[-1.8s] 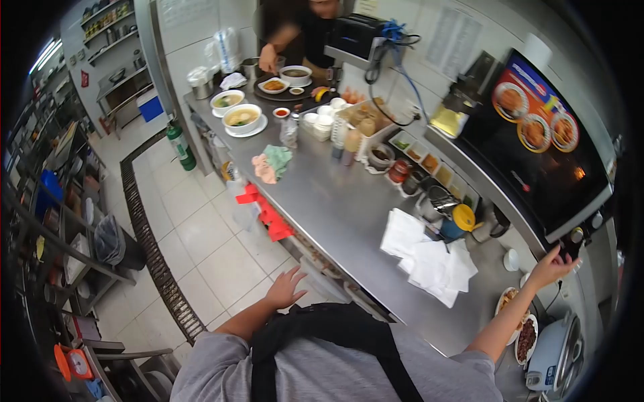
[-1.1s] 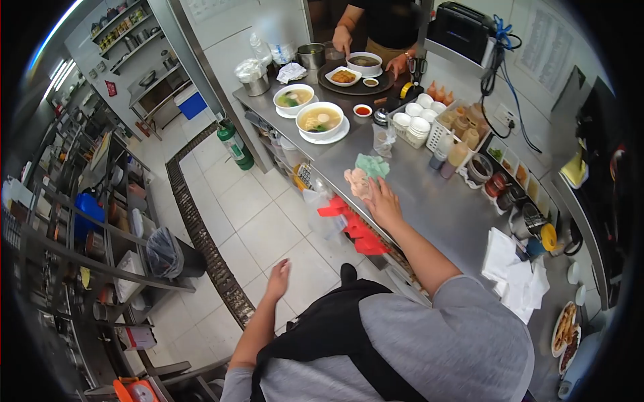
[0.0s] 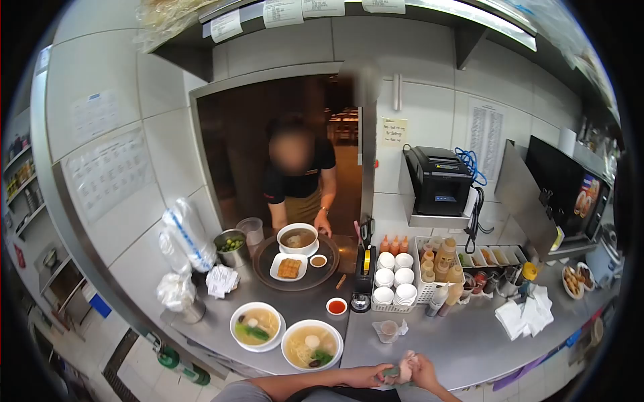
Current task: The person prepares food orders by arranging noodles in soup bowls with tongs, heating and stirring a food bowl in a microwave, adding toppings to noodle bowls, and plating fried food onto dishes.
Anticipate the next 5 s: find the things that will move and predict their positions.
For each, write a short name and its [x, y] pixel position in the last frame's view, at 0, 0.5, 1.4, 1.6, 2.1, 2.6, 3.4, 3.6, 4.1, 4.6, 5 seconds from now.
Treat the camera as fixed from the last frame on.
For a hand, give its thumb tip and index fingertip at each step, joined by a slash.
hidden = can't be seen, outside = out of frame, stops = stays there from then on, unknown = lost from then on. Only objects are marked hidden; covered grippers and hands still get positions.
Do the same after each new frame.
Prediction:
pink and green cleaning cloth: [399, 371] [411, 368] [413, 366] [413, 368] [407, 373] [412, 366] stops
metal spoon: hidden hidden hidden hidden hidden hidden [462, 258] [465, 257] [472, 260] [498, 270] [433, 303]
left hand: [380, 381]/[392, 369] [337, 322]/[348, 314] [216, 283]/outside [282, 273]/[323, 384] [401, 374]/[409, 360] [377, 376]/[374, 372] [279, 362]/[280, 361] [277, 363]/[279, 361] [269, 365]/[278, 361] [279, 348]/[277, 341] [287, 346]/[286, 335]
right hand: [408, 365]/[409, 359] [416, 367]/[420, 359] [417, 367]/[421, 359] [419, 367]/[423, 357] [416, 370]/[419, 365] [441, 335]/[440, 330] [469, 255]/[470, 255] [472, 264]/[470, 264] [477, 261]/[476, 261] [505, 271]/[503, 270] [442, 307]/[441, 303]

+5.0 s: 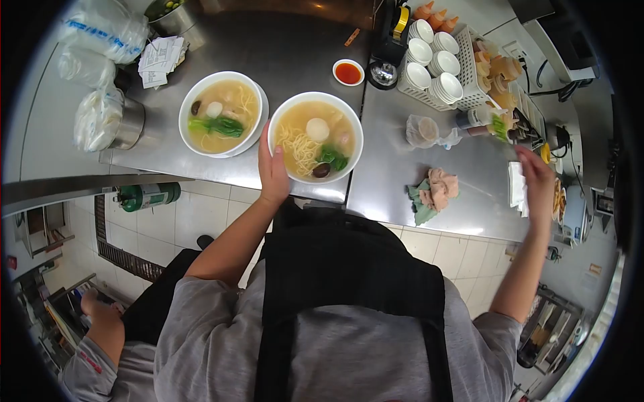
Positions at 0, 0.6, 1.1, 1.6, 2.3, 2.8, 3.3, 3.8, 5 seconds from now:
large white noodle soup bowl with saucer: [315, 138] [310, 137] [329, 136] [322, 137] [316, 138] stops
metal spoon: [508, 140] [341, 124] [468, 143] [525, 102] [512, 91] [525, 126] [505, 143] [230, 86] [521, 102]
left hand: [278, 146]/[272, 123] [278, 149]/[267, 120] [292, 148]/[280, 125] [260, 158]/[262, 141] [249, 161]/[260, 144] [216, 176]/[200, 173] [181, 125]/[190, 117] [180, 123]/[189, 108] [202, 164]/[200, 153]
right hand: [520, 156]/[516, 148] [363, 139]/[359, 130] [484, 158]/[479, 152] [528, 114]/[525, 112] [512, 99]/[509, 97] [531, 135]/[528, 132] [517, 162]/[512, 155] [267, 107]/[252, 90] [525, 112]/[523, 112]

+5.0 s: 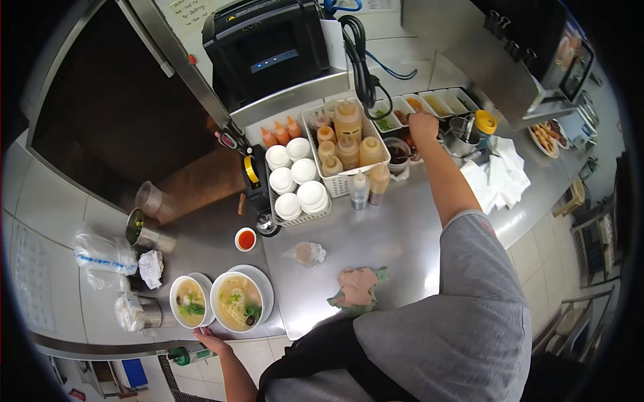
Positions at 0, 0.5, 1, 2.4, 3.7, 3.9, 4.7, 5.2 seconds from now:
metal spoon: [406, 117] [412, 106] [426, 122] [416, 118] [426, 137] [419, 167] [167, 286] [297, 240]
left hand: [192, 333]/[193, 325] [192, 332]/[194, 326] [186, 324]/[181, 321] [193, 327]/[184, 331] [206, 329]/[194, 325] [192, 324]/[181, 319] stops
right hand: [417, 121]/[418, 121] [413, 117]/[414, 115] [439, 121]/[436, 119] [427, 124]/[426, 122] [440, 138]/[438, 136] [436, 170]/[431, 166] [186, 293]/[174, 285] [320, 255]/[314, 247]

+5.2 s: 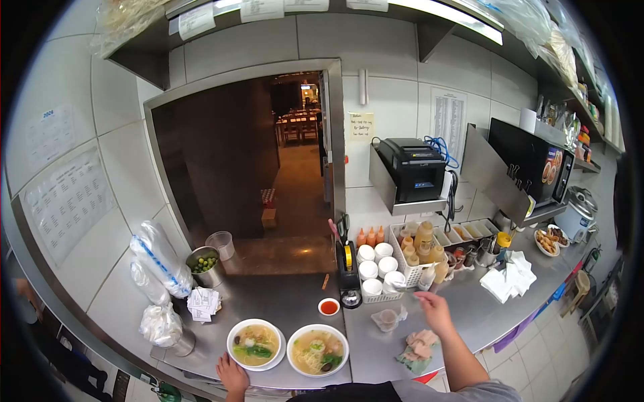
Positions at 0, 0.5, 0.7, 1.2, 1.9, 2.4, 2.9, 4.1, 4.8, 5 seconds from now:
pink and green cleaning cloth: [419, 350] [419, 350] [419, 350] [419, 350] [419, 350] [417, 345] [418, 346] [416, 345] [387, 361] [368, 362]
large white noodle soup bowl with saucer: [318, 351] [318, 351] [318, 351] [318, 351] [318, 351] [318, 351] [318, 351] [309, 348] [281, 328] [275, 323]
smaller white noodle soup bowl with saucer: [255, 344] [255, 344] [255, 344] [255, 344] [253, 342] [241, 308] [250, 279] [241, 284] stops
metal spoon: [406, 290] [467, 267] [464, 262] [459, 237] hidden hidden hidden hidden hidden hidden
left hand: [239, 365]/[231, 355] [250, 374]/[236, 367] [257, 379]/[244, 372] [263, 383]/[248, 370] [245, 357]/[236, 356] [231, 318]/[234, 317] [255, 297]/[249, 291] [287, 328]/[290, 330] [263, 305]/[269, 312] [252, 306]/[257, 310]
right hand: [420, 299]/[415, 295] [475, 281]/[473, 275] [471, 275]/[471, 266] [465, 250]/[466, 243] [446, 287]/[443, 284] [405, 364]/[405, 355] [402, 362]/[404, 358] [402, 359]/[407, 348] [370, 361]/[375, 355] [351, 362]/[360, 352]

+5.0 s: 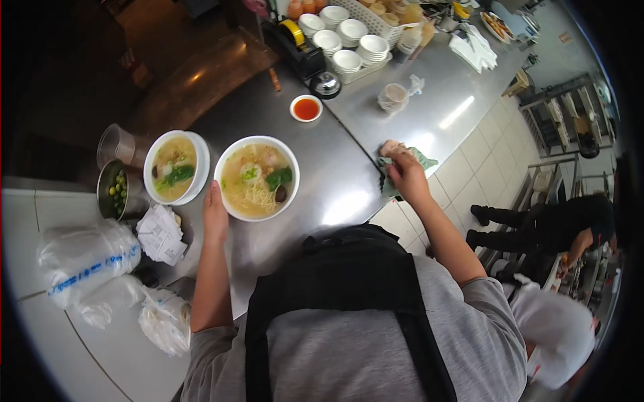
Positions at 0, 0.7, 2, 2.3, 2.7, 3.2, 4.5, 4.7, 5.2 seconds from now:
pink and green cleaning cloth: [402, 161] [343, 141] [240, 260] [333, 219] [412, 157] hidden [400, 151] [410, 138] [405, 138]
large white noodle soup bowl with saucer: [257, 179] [246, 163] [238, 155] stops
left hand: [213, 183]/[219, 181] [224, 193]/[220, 189] [242, 307]/[234, 300] [231, 228]/[232, 224] unknown
right hand: [388, 170]/[390, 153] [327, 152]/[328, 125] [262, 293]/[240, 295] [326, 220]/[324, 218] [401, 168]/[403, 160] unknown

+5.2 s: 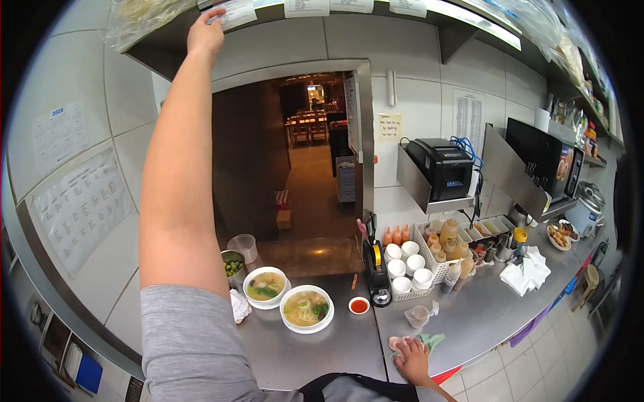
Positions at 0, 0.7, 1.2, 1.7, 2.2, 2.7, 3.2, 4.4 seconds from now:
white paper order ticket: [236, 13] [235, 21] [235, 15] [341, 267] [348, 343] [346, 343] [307, 356] [248, 20]
left hand: [220, 17]/[225, 11] [215, 27]/[224, 14] [218, 16]/[216, 12] [325, 287]/[331, 266] [345, 359]/[344, 341] [347, 362]/[343, 343] [309, 365]/[308, 348] [231, 14]/[237, 5]
right hand: [396, 359]/[400, 345] [396, 359]/[400, 345] [396, 359]/[401, 345] [397, 358]/[402, 343] [357, 350]/[357, 347] [356, 348]/[355, 345] [328, 357]/[326, 352] [400, 358]/[405, 345]

